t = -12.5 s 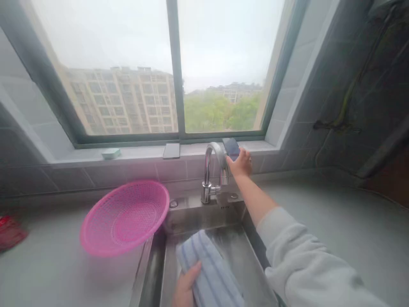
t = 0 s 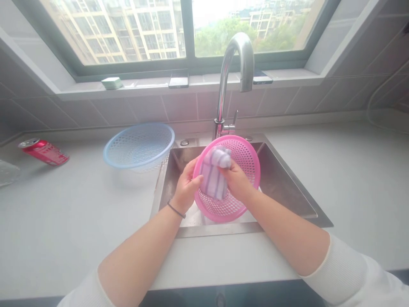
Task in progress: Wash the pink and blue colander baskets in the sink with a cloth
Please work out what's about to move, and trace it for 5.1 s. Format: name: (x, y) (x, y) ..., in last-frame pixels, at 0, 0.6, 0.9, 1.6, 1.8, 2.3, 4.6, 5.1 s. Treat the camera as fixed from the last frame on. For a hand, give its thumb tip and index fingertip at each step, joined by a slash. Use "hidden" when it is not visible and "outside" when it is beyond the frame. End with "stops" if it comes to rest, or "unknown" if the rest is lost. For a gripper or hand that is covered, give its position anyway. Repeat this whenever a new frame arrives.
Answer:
white and blue striped cloth: (215, 171) (215, 173) (212, 180) (210, 183) (211, 186) (212, 184) (214, 178) (217, 166)
right hand: (217, 164)/(213, 157) (212, 170)/(208, 163) (212, 178)/(205, 173) (209, 180)/(202, 172) (210, 181)/(203, 173) (213, 180)/(204, 172) (212, 173)/(208, 165) (219, 162)/(218, 153)

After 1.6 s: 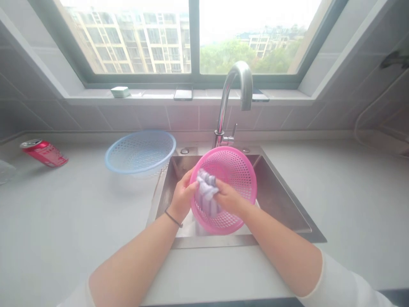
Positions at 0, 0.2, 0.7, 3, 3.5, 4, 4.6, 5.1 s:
pink colander basket: (224, 189) (221, 187) (222, 186) hidden hidden (221, 186) (217, 187) (219, 179)
white and blue striped cloth: (208, 192) (209, 195) (210, 193) (212, 187) (215, 175) (210, 200) (211, 214) (216, 209)
right hand: (206, 189)/(200, 180) (208, 190)/(201, 182) (210, 189)/(202, 181) (210, 183)/(206, 174) (217, 172)/(216, 163) (203, 198)/(200, 195) (198, 202)/(194, 197) (210, 179)/(202, 179)

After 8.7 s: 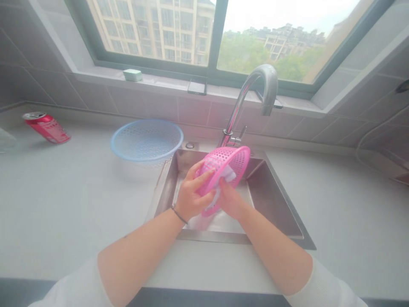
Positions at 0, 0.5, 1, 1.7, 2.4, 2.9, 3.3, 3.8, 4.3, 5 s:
pink colander basket: (223, 173) (226, 173) (224, 171) (219, 165) (221, 171) (223, 168) (223, 170) (223, 173) (221, 168) (227, 173)
white and blue striped cloth: (221, 185) (223, 180) (226, 188) (209, 199) (224, 191) (215, 198) (214, 204) (216, 202) (210, 202) hidden
left hand: (209, 187)/(214, 170) (222, 201)/(212, 163) (221, 196)/(218, 166) (218, 191)/(214, 166) (225, 202)/(202, 155) (224, 199)/(206, 159) (225, 198)/(207, 162) (225, 199)/(209, 162) (223, 196)/(207, 159) (225, 206)/(210, 162)
right hand: (217, 174)/(203, 171) (235, 164)/(215, 163) (229, 167)/(213, 164) (212, 180)/(204, 170) (235, 166)/(215, 164) (222, 171)/(208, 167) (224, 172)/(209, 169) (228, 169)/(211, 167) (219, 174)/(205, 168) (239, 164)/(218, 161)

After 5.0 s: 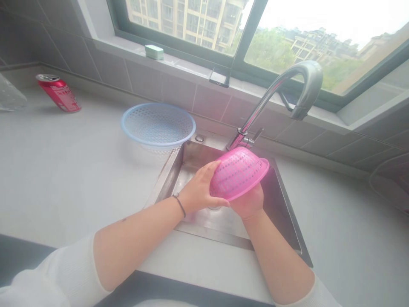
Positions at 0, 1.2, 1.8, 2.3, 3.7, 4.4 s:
pink colander basket: (237, 174) (227, 166) (230, 172) (232, 172) (231, 171) (226, 166)
white and blue striped cloth: hidden (224, 193) (218, 202) (224, 193) (216, 201) (223, 187)
left hand: (229, 207)/(221, 159) (224, 193)/(215, 153) (230, 198)/(218, 156) (228, 196)/(223, 159) (229, 199)/(225, 161) (227, 191)/(218, 156)
right hand: (252, 167)/(230, 160) (225, 175)/(212, 168) (233, 172)/(216, 166) (239, 169)/(220, 165) (236, 169)/(221, 163) (228, 171)/(214, 164)

